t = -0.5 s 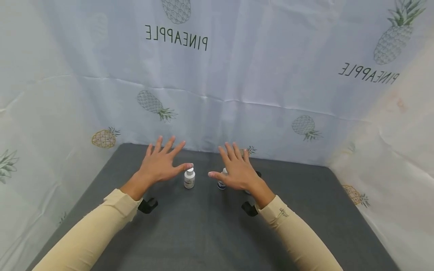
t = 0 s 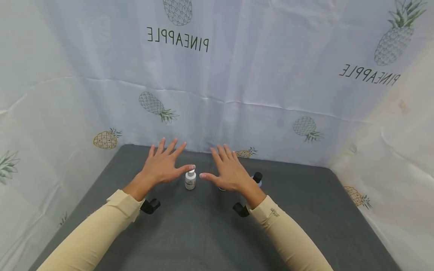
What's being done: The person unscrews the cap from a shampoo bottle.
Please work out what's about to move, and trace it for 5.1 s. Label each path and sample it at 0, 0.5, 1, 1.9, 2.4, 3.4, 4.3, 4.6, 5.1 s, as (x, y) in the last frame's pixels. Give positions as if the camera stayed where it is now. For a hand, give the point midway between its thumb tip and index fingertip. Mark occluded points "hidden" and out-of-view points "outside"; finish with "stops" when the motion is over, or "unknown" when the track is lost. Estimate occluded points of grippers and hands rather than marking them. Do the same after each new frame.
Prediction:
small white shampoo bottle: (191, 181) (191, 181) (191, 181) (191, 181) (192, 179) (192, 175) (196, 167) (197, 166) (199, 163)
white screw cap: (191, 171) (191, 171) (191, 171) (191, 171) (192, 170) (193, 165) (196, 158) (197, 156) (198, 153)

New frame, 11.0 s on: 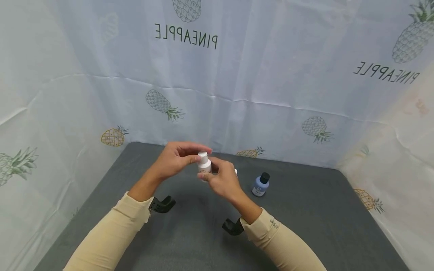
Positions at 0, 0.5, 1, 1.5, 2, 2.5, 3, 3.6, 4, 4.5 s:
left hand: (204, 157) (205, 157) (203, 160) (204, 162) (205, 163) (206, 162) (203, 165) stops

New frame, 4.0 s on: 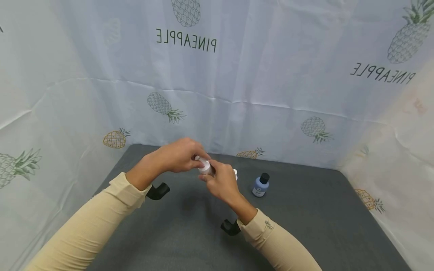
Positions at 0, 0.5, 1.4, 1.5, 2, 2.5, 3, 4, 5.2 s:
white screw cap: (199, 160) (198, 158) (196, 153) (195, 152) (190, 151) (183, 148) (182, 150) (181, 156) hidden
left hand: (205, 166) (203, 165) (201, 161) (200, 160) (193, 154) (186, 150) (185, 150) (183, 157) unknown

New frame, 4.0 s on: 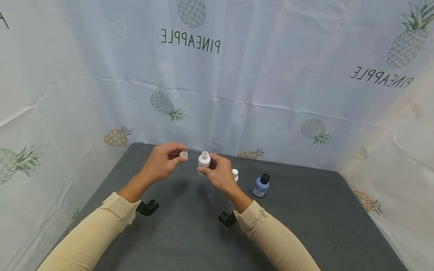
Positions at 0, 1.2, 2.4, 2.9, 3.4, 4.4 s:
small white shampoo bottle: (204, 163) (201, 168) (199, 170) (197, 172) (197, 176) (197, 177)
white screw cap: (184, 155) hidden (183, 169) (181, 172) (181, 175) (181, 176)
right hand: (198, 165) (195, 170) (194, 173) (193, 175) (193, 177) (193, 179)

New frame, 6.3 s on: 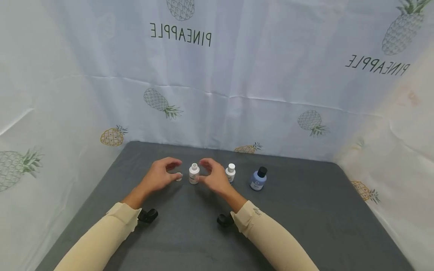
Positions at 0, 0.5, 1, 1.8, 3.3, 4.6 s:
left hand: (180, 171) (193, 168) (209, 172) (231, 171) (236, 169) (236, 163)
right hand: (196, 171) (203, 171) (214, 176) (235, 182) (226, 176) (226, 173)

